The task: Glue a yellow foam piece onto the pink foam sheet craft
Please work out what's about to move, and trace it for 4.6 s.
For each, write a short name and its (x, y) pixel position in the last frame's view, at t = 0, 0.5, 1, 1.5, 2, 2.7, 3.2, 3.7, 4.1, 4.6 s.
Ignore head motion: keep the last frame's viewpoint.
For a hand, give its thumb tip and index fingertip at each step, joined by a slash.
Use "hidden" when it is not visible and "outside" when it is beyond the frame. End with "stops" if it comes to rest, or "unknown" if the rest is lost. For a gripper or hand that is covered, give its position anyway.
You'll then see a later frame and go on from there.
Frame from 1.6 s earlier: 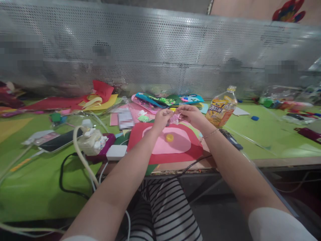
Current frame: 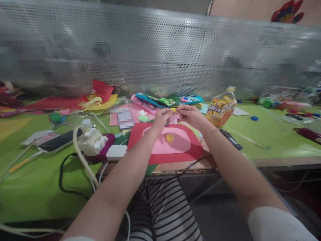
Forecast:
small clear plastic bag: (174, 117) (174, 118) (174, 118) (174, 118) (174, 119) (164, 117) (170, 113) (179, 116) (190, 115) hidden
dark gray clay lump: (166, 123) (166, 123) (166, 123) (166, 123) (166, 123) (166, 123) (166, 120) stops
left hand: (174, 111)/(172, 113) (174, 113)/(173, 115) (175, 113)/(173, 117) (176, 114)/(175, 116) (177, 113)/(177, 116) (165, 111)/(165, 111) (171, 117)/(169, 111) (177, 119)/(175, 118) (168, 118)/(166, 111) (169, 123)/(169, 118)
right hand: (179, 111)/(178, 110) (178, 112)/(177, 111) (179, 112)/(179, 112) (176, 114)/(175, 111) (177, 115)/(171, 113) (182, 107)/(185, 112) (228, 153)/(227, 159) (183, 120)/(185, 116) (193, 112)/(192, 114) (183, 114)/(180, 114)

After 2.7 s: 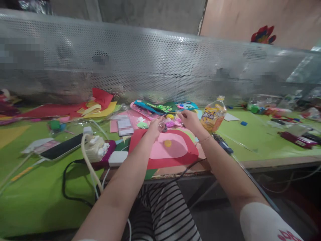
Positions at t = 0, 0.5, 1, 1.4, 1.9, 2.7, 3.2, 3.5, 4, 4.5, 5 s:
small clear plastic bag: (162, 123) (168, 120) (176, 122) (186, 121) hidden hidden hidden hidden hidden hidden hidden
dark gray clay lump: (164, 129) (164, 127) (164, 124) (164, 123) (165, 125) (167, 123) (165, 121) (165, 122) (165, 121) (171, 120) (170, 116)
left hand: (164, 118)/(164, 118) (169, 123)/(167, 118) (175, 125)/(172, 124) (167, 124)/(164, 118) (167, 129)/(167, 125) (171, 127)/(170, 120) (171, 125)/(169, 118) (170, 125)/(169, 118) (171, 124)/(169, 118) (171, 126)/(173, 117) (165, 119)/(162, 118)
right hand: (179, 114)/(181, 119) (222, 156)/(221, 161) (180, 126)/(182, 123) (189, 119)/(188, 120) (180, 121)/(177, 121) (172, 123)/(169, 122) (171, 122)/(165, 121) (171, 121)/(165, 122) (173, 121)/(168, 122) (170, 122)/(171, 116) (174, 116)/(170, 115)

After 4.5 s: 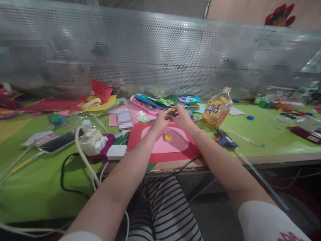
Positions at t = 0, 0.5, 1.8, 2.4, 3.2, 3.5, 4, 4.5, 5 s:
dark gray clay lump: (171, 114) (170, 110) (165, 117) (166, 116) (168, 116) (168, 116) (167, 117) (167, 118) (167, 120)
left hand: (171, 120)/(174, 110) (165, 113)/(162, 112) unknown
right hand: (171, 116)/(171, 110) (174, 109)/(170, 108) (165, 121)/(162, 115) (166, 120)/(163, 116) (169, 119)/(167, 115) (169, 120)/(167, 116) (168, 120)/(168, 115) (171, 118)/(169, 117) (173, 118)/(170, 119)

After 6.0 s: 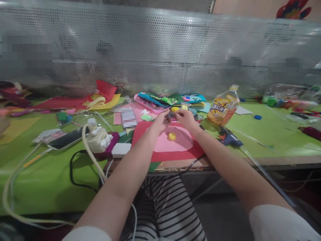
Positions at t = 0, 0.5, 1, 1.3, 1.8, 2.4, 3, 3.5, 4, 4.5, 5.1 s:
dark gray clay lump: (170, 115) (169, 116) (169, 116) (168, 116) (168, 116) (168, 115) (169, 117) (166, 117) stops
left hand: (169, 110)/(170, 112) (168, 114)/(169, 113) (168, 113)/(169, 112) (169, 113)/(170, 111) (168, 112)/(170, 111) (169, 112)/(170, 111) (170, 108)/(170, 112) (165, 107)/(167, 115) (164, 110)/(164, 118) stops
right hand: (176, 115)/(173, 116) (180, 117)/(178, 115) (176, 116)/(172, 115) (175, 116)/(169, 115) (174, 117)/(169, 117) (174, 116)/(170, 117) (173, 118)/(168, 118) (171, 121)/(163, 116) stops

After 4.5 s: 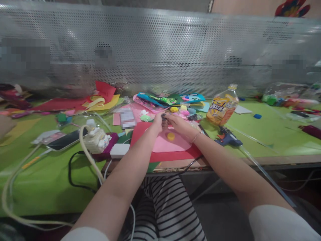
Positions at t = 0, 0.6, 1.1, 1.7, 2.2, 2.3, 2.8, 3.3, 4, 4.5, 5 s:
left hand: (165, 112)/(164, 118) (167, 112)/(164, 118) (167, 112)/(165, 117) (169, 114)/(166, 118) (170, 115)/(166, 119) (170, 115)/(167, 120) (168, 112)/(166, 118) (169, 113)/(168, 118) (169, 116)/(167, 119) (170, 117)/(170, 117) unknown
right hand: (170, 120)/(161, 118) (171, 119)/(163, 117) (171, 121)/(162, 117) (172, 121)/(164, 119) (172, 121)/(166, 122) (172, 121)/(166, 123) (172, 118)/(165, 117) (172, 121)/(165, 119) (172, 123)/(167, 123) (175, 124)/(168, 122) (175, 122)/(165, 119)

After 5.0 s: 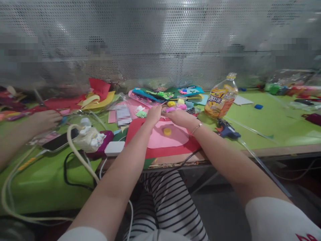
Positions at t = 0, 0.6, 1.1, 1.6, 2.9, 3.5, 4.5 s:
right hand: (172, 117)/(161, 115) (187, 115)/(190, 114) (191, 107)/(191, 104) (186, 115)/(188, 114) (189, 115)/(187, 115) (180, 108)/(177, 109) (168, 109)/(169, 114)

